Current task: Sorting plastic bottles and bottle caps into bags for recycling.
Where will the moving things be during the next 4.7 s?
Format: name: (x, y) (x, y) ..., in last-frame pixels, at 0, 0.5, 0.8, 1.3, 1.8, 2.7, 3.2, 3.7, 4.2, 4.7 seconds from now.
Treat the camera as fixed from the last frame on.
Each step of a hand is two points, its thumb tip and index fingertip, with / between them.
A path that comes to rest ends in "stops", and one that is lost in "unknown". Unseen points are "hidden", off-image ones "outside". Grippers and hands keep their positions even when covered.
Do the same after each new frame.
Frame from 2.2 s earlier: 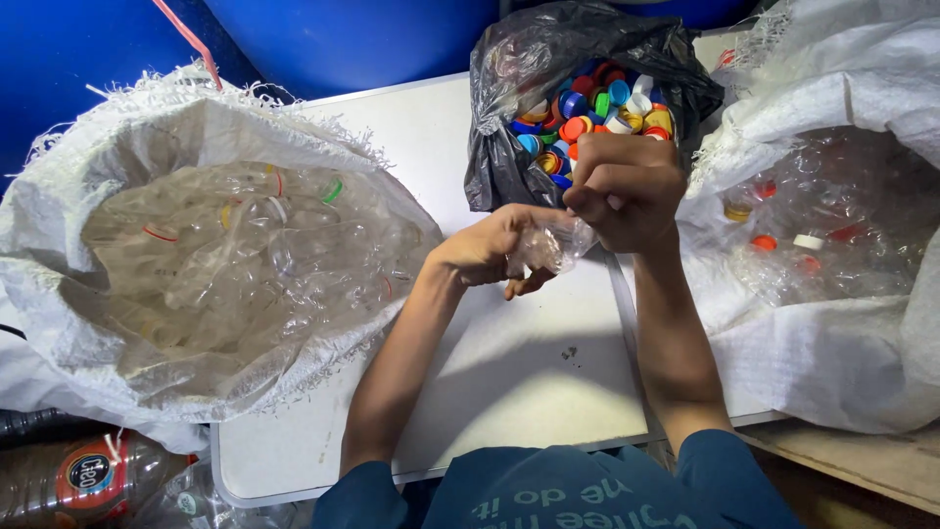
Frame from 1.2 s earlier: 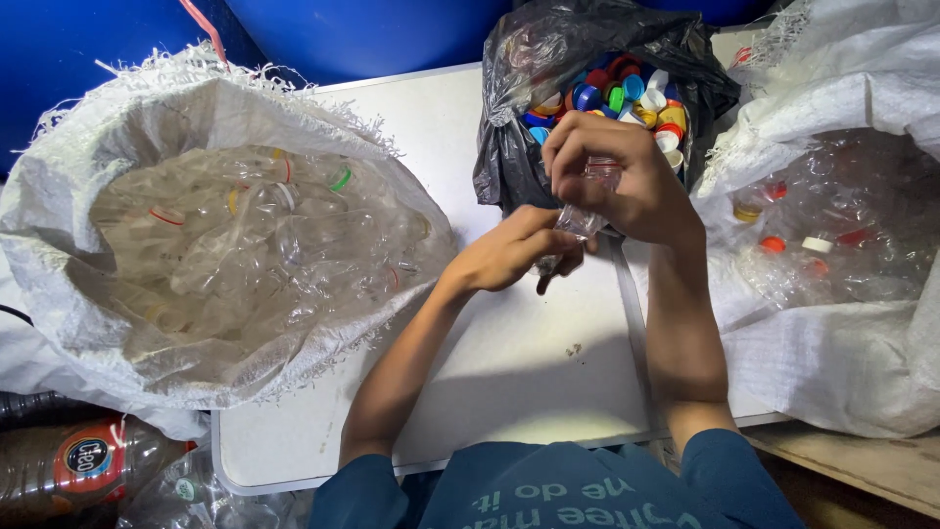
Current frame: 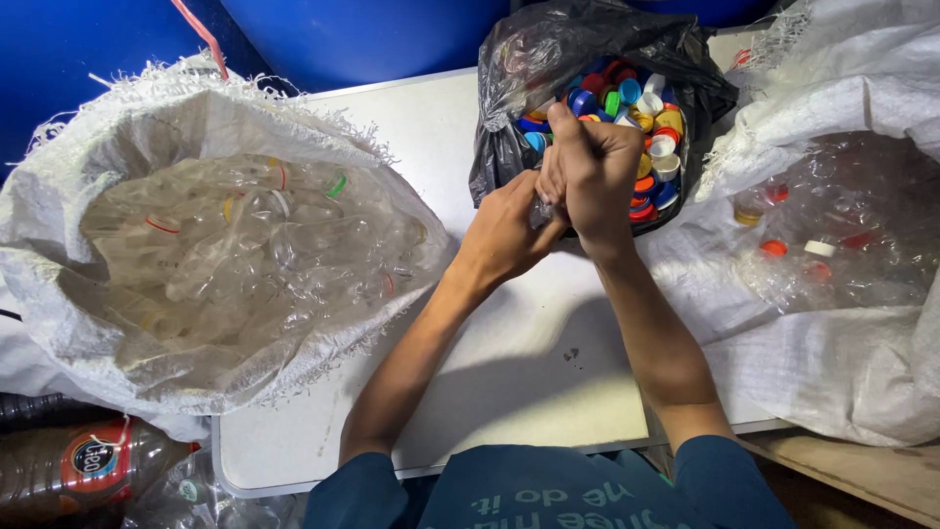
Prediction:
small crumpled clear plastic bottle: (542, 210) (548, 273) (550, 260) (542, 224) (538, 225) (552, 210) (543, 191) hidden hidden hidden
yellow bottle cap: (748, 216) (748, 216) (748, 216) (748, 216) (748, 216) (748, 216) (748, 216) (748, 216) (748, 216) (801, 217)
left hand: (562, 218)/(549, 196) (537, 267)/(543, 308) (563, 289)/(573, 283) (569, 243)/(565, 228) (566, 244)/(556, 228) (569, 210)/(561, 185) (546, 208)/(527, 159) (240, 295)/(152, 234) (137, 247)/(54, 208) (547, 275)/(547, 222)
right hand: (557, 109)/(565, 183) (643, 191)/(617, 223) (592, 180)/(610, 228) (545, 142)/(580, 205) (534, 157)/(564, 220) (530, 139)/(558, 185) (534, 210)/(532, 185) (273, 241)/(262, 234) (165, 230)/(126, 204) (650, 203)/(644, 182)

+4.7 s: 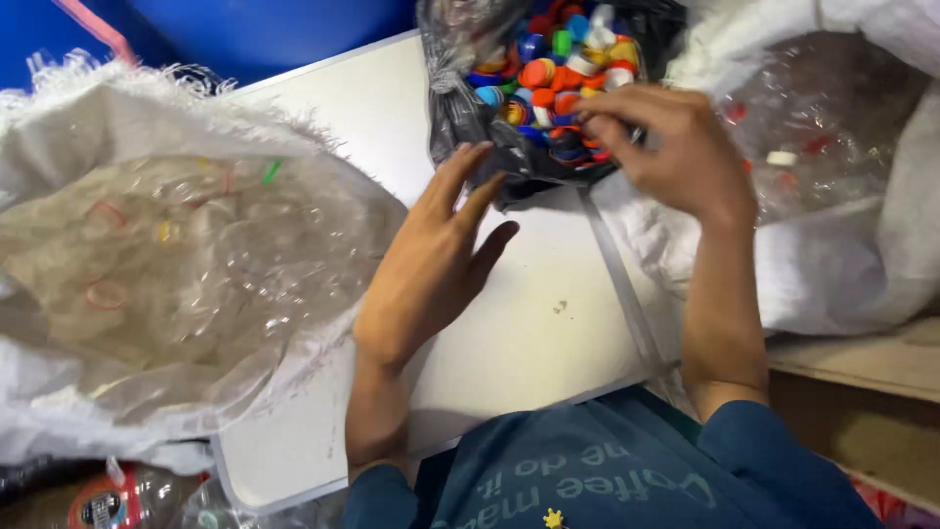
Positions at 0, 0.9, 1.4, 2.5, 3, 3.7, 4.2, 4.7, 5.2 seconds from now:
small clear bottle with yellow neck ring: hidden (882, 56) (737, 91) (561, 202) (581, 152) (522, 195) (532, 231) (544, 235) (560, 229)
yellow bottle cap: (744, 125) (895, 98) hidden (592, 103) (599, 82) (600, 83) (609, 81) (575, 56) (574, 53)
left hand: (510, 225)/(499, 171) (763, 149)/(794, 91) (679, 164)/(684, 68) (522, 236)/(601, 187) (594, 192)/(571, 103) (547, 203)/(544, 129) (580, 239)/(602, 218) (562, 133)/(544, 61) (574, 201)/(570, 187)
right hand: (599, 133)/(590, 113) (867, 77)/(901, 55) (814, 8)/(828, 29) (581, 112)/(581, 109) (581, 59)/(601, 83) (588, 132)/(607, 99) (598, 102)/(600, 69) (566, 71)/(570, 44) (582, 62)/(580, 19)

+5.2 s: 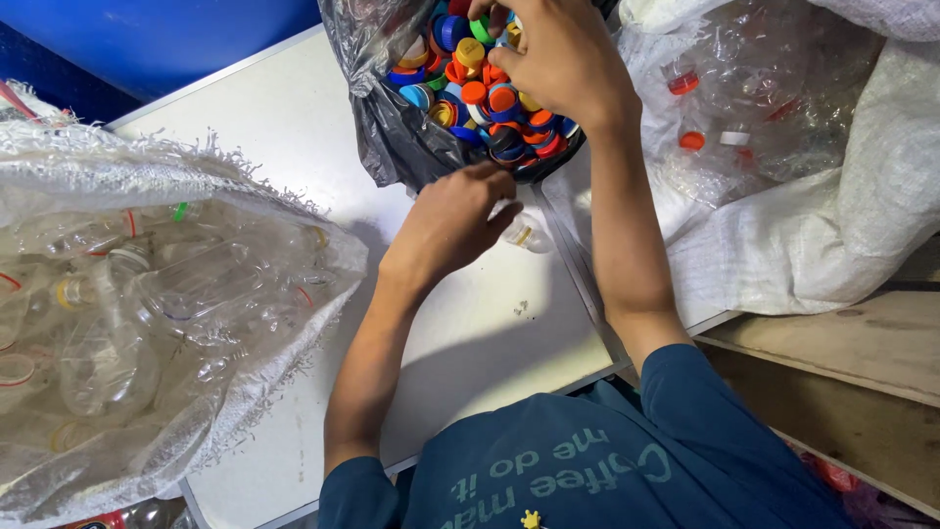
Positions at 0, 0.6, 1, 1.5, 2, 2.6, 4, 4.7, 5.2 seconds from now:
small clear bottle with yellow neck ring: (496, 232) (482, 207) (460, 187) (456, 102) (446, 122) (434, 159) hidden hidden hidden
left hand: (508, 202)/(503, 188) (506, 192)/(484, 131) (439, 132)/(481, 107) (424, 153)/(392, 81) (428, 158)/(397, 102) (439, 199)/(452, 186) outside outside (176, 303)/(152, 291)
right hand: (494, 57)/(482, 11) (551, 67)/(518, 33) (432, 114)/(433, 77) outside (445, 35)/(474, 66) (427, 149)/(452, 143) (58, 359)/outside (9, 350)/outside (251, 270)/(214, 239)

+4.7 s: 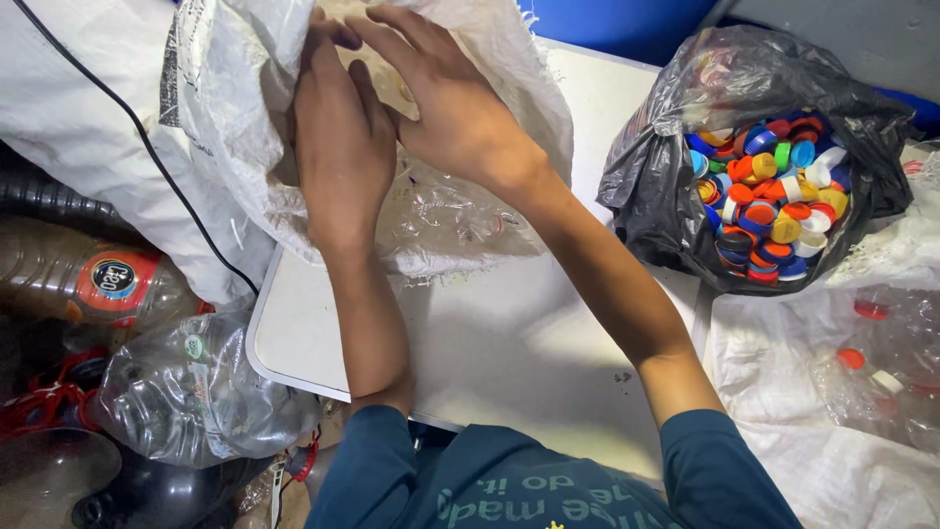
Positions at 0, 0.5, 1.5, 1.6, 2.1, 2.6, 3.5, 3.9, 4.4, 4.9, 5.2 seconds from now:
large clear plastic bottle: hidden hidden outside outside outside outside outside (912, 252) (910, 251) (901, 226) (874, 225)
left hand: (358, 72)/(345, 36) (540, 169)/(529, 149) (915, 353)/outside (900, 360)/outside outside (876, 335)/outside (831, 271)/(852, 275) (830, 292)/(853, 242) (827, 280)/(845, 214) (840, 261)/(866, 180) (827, 263)/(877, 184)
right hand: (379, 105)/(357, 21) (579, 189)/(589, 151) outside outside outside outside outside outside outside outside outside

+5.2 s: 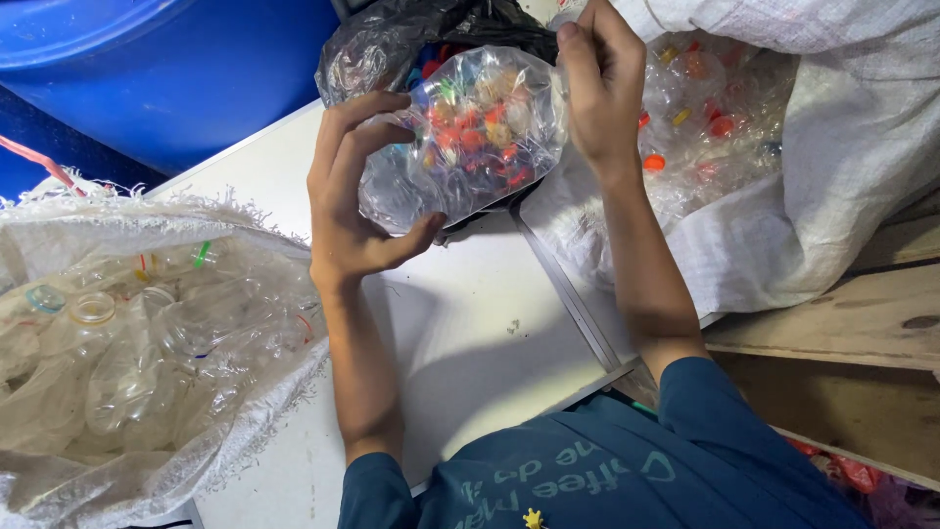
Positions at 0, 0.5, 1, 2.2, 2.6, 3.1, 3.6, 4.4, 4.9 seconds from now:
large clear plastic bottle: (463, 140) (477, 178) (469, 194) (460, 230) (452, 232) (453, 232) (452, 242) (448, 283) (464, 281)
white bottle cap: (570, 18) (527, 110) hidden (492, 148) (487, 159) (484, 189) (487, 185) (486, 110) (479, 84)
left hand: (440, 211)/(398, 139) (477, 225)/(463, 102) (470, 258)/(462, 126) (466, 232)/(470, 155) (454, 235)/(461, 160) (442, 251)/(461, 173) (441, 255)/(460, 181) (466, 259)/(484, 205) (457, 163)/(457, 121)
right hand: (569, 29)/(580, 65) (506, 90)/(530, 108) (506, 111)/(523, 128) (491, 174)/(487, 124) (505, 186)/(492, 143) (501, 217)/(482, 159) (491, 213)/(472, 165) (491, 140)/(483, 103) (478, 105)/(483, 78)

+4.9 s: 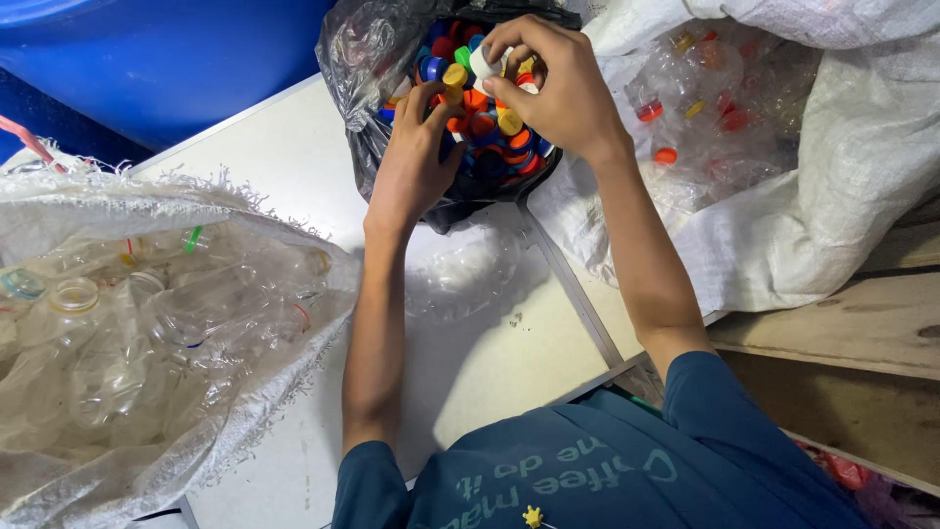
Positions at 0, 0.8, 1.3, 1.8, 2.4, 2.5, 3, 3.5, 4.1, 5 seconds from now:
large clear plastic bottle: (458, 269) (458, 269) (487, 267) (481, 279) (446, 183) (452, 173) (494, 133) (481, 148) (432, 187) (531, 134)
white bottle cap: (486, 62) (507, 53) (508, 68) (509, 64) hidden hidden hidden hidden (476, 72) (476, 72)
left hand: (460, 145)/(461, 100) (490, 224)/(498, 193) (487, 271)/(519, 217) (494, 291)/(526, 231) (484, 194)/(415, 86) (482, 186)/(414, 81) (473, 236)/(474, 95) (469, 223)/(481, 169) (391, 266)/(400, 219) (539, 171)/(532, 142)
right hand: (484, 84)/(491, 55) (494, 62)/(498, 30) (497, 64)/(499, 45) (494, 71)/(496, 54) (458, 146)/(459, 85) (469, 124)/(469, 81) (544, 20)/(527, 35) (534, 31)/(519, 67) (516, 55)/(481, 87) (289, 489)/(337, 428)

